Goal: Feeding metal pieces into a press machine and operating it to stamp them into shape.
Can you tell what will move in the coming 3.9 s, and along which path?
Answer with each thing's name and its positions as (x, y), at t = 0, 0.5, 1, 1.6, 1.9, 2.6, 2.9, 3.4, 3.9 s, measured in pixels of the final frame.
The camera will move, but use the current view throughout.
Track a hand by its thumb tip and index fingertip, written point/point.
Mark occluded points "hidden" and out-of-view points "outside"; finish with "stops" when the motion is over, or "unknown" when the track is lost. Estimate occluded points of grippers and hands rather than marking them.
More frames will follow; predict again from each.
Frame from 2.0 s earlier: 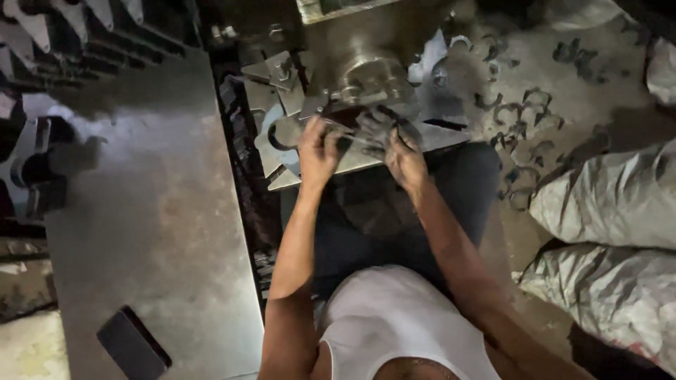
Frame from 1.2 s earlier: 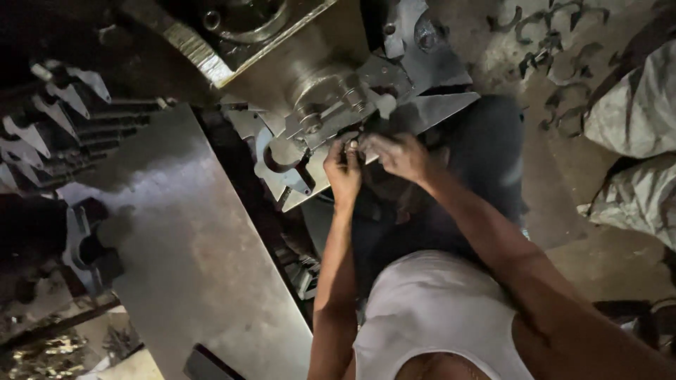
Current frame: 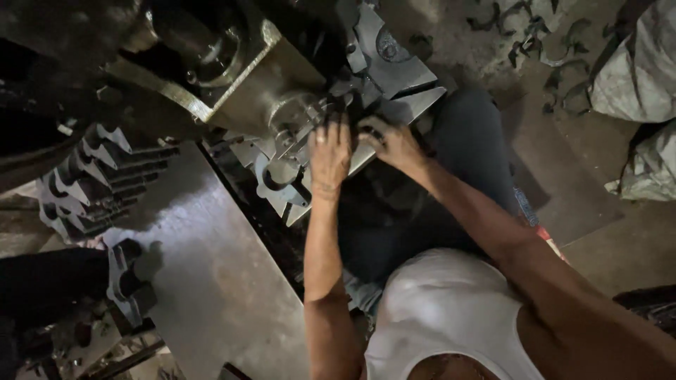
curved flat metal clamp plate: (346, 106) (319, 121) (319, 120) (316, 118) (335, 132) (351, 46) stops
curved flat metal clamp plate: (265, 190) (265, 190) (265, 190) (265, 190) (269, 172) (287, 179) (263, 178) (274, 175) (269, 179)
left hand: (345, 136)/(340, 116) (322, 160)/(310, 155) (321, 150)/(315, 150) (308, 165)/(288, 159) (264, 180)/(265, 189) (289, 184)/(284, 186) (262, 188)/(241, 198) (266, 182)/(265, 188) (253, 182)/(248, 188)
right hand: (361, 134)/(362, 119) (361, 131)/(353, 116) (375, 117)/(365, 107) (357, 121)/(360, 98) (392, 100)/(382, 89) (349, 173)/(349, 184) (353, 172)/(352, 182) (359, 176)/(358, 184) (356, 177)/(355, 184)

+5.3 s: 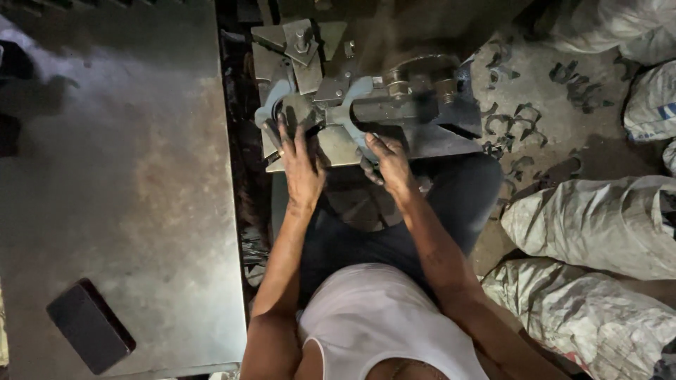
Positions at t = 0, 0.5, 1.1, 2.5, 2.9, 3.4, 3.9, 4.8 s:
curved flat metal clamp plate: (341, 114) (341, 115) (346, 109) (375, 119) (397, 103) (402, 99) (420, 106) (388, 93)
left hand: (313, 152)/(297, 123) (309, 145)/(294, 123) (307, 134)/(293, 118) (334, 114)/(332, 110) (358, 141)/(357, 129) (364, 144)/(361, 141) (377, 139)/(392, 124) (351, 121)/(351, 115)
right hand: (368, 135)/(361, 149) (369, 136)/(361, 152) (369, 133)/(359, 148) (386, 138)/(376, 135) (372, 143)/(367, 135) (372, 143)/(368, 128) (405, 129)/(428, 110) (411, 122)/(408, 110)

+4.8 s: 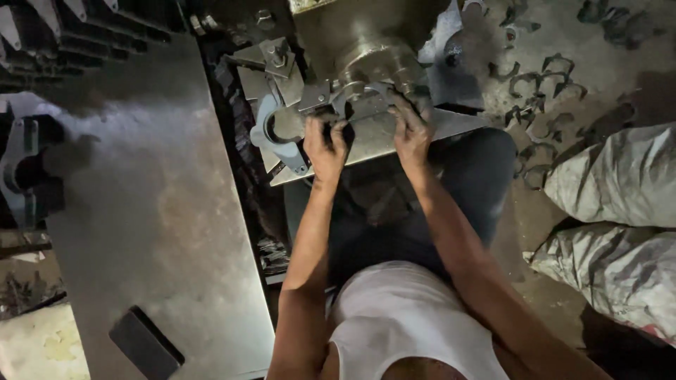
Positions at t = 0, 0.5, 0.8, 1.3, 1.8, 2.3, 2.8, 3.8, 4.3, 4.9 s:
curved flat metal clamp plate: (359, 90) (360, 93) (357, 96) (443, 74) (435, 36) stops
curved flat metal clamp plate: (261, 135) (261, 135) (261, 135) (261, 133) (326, 141) (319, 125) (312, 120) (380, 108) (405, 100) (406, 96)
left hand: (336, 123)/(333, 118) (335, 120)/(332, 116) (313, 124)/(294, 111) (249, 135)/(246, 139) (328, 136)/(325, 150) (327, 140)/(330, 140) (330, 151)/(325, 145) (343, 136)/(346, 128) (350, 144)/(349, 137) (364, 128)/(376, 108)
right hand: (398, 109)/(391, 98) (397, 107)/(395, 98) (382, 106)/(395, 89) (459, 84)/(452, 91) (367, 155)/(362, 170) (360, 136)/(357, 147) (367, 117)/(364, 126) (373, 143)/(361, 135) (366, 147)/(361, 138) (390, 116)/(402, 100)

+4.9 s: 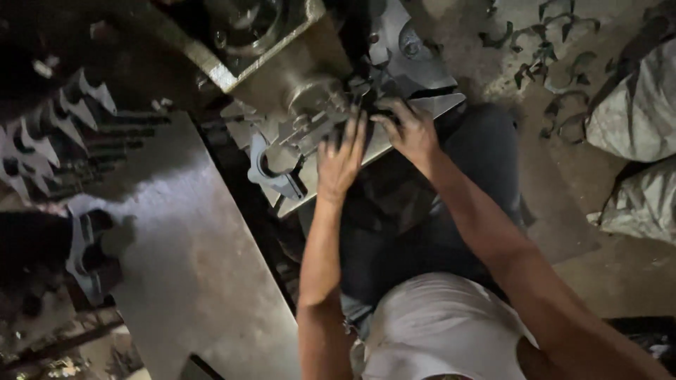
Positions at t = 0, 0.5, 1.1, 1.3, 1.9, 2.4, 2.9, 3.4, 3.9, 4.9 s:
curved flat metal clamp plate: (361, 103) (324, 117) (317, 119) (321, 119) (369, 111) (382, 44) stops
curved flat metal clamp plate: (257, 174) (257, 174) (257, 174) (257, 174) (261, 170) (299, 163) (310, 141) (311, 143) (335, 139) (360, 114)
left hand: (355, 136)/(359, 115) (334, 151)/(312, 142) (325, 144)/(320, 140) (325, 144)/(321, 141) (266, 167)/(249, 176) (294, 163)/(282, 161) (319, 143)/(329, 152) (327, 157)/(330, 162) (327, 159)/(307, 154) (341, 155)/(342, 148)
right hand: (375, 118)/(382, 100) (372, 121)/(367, 107) (378, 108)/(373, 97) (381, 108)/(378, 97) (390, 102)/(388, 85) (385, 116)/(382, 126) (347, 140)/(351, 152) (349, 142)/(351, 155) (384, 116)/(387, 134) (357, 151)/(351, 145)

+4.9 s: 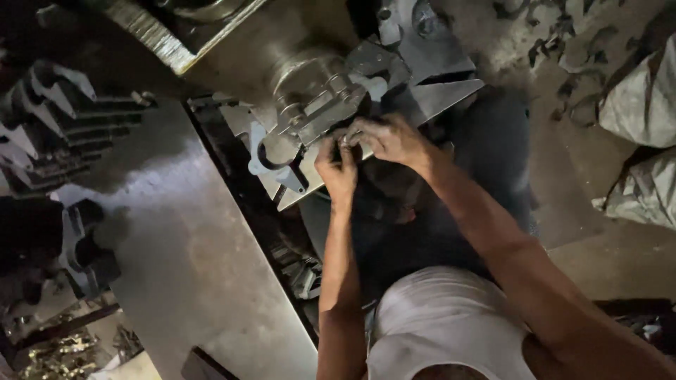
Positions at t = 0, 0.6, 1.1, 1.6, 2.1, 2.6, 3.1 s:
curved flat metal clamp plate: (364, 97) (363, 101) (356, 103) (333, 100) (335, 104) (355, 99) (449, 48)
curved flat metal clamp plate: (259, 166) (259, 166) (259, 166) (259, 166) (259, 166) (260, 148) (264, 159)
left hand: (344, 141)/(346, 134) (362, 146)/(360, 139) (346, 120)/(340, 98) (327, 136)/(319, 132) (328, 135)/(318, 133) (283, 149)/(258, 150) (260, 159)/(245, 165)
right hand: (361, 136)/(356, 130) (355, 125)/(362, 85) (367, 119)/(372, 93) (379, 101)/(371, 90) (386, 101)/(371, 88) (371, 103)/(377, 85) (468, 39)/(447, 51)

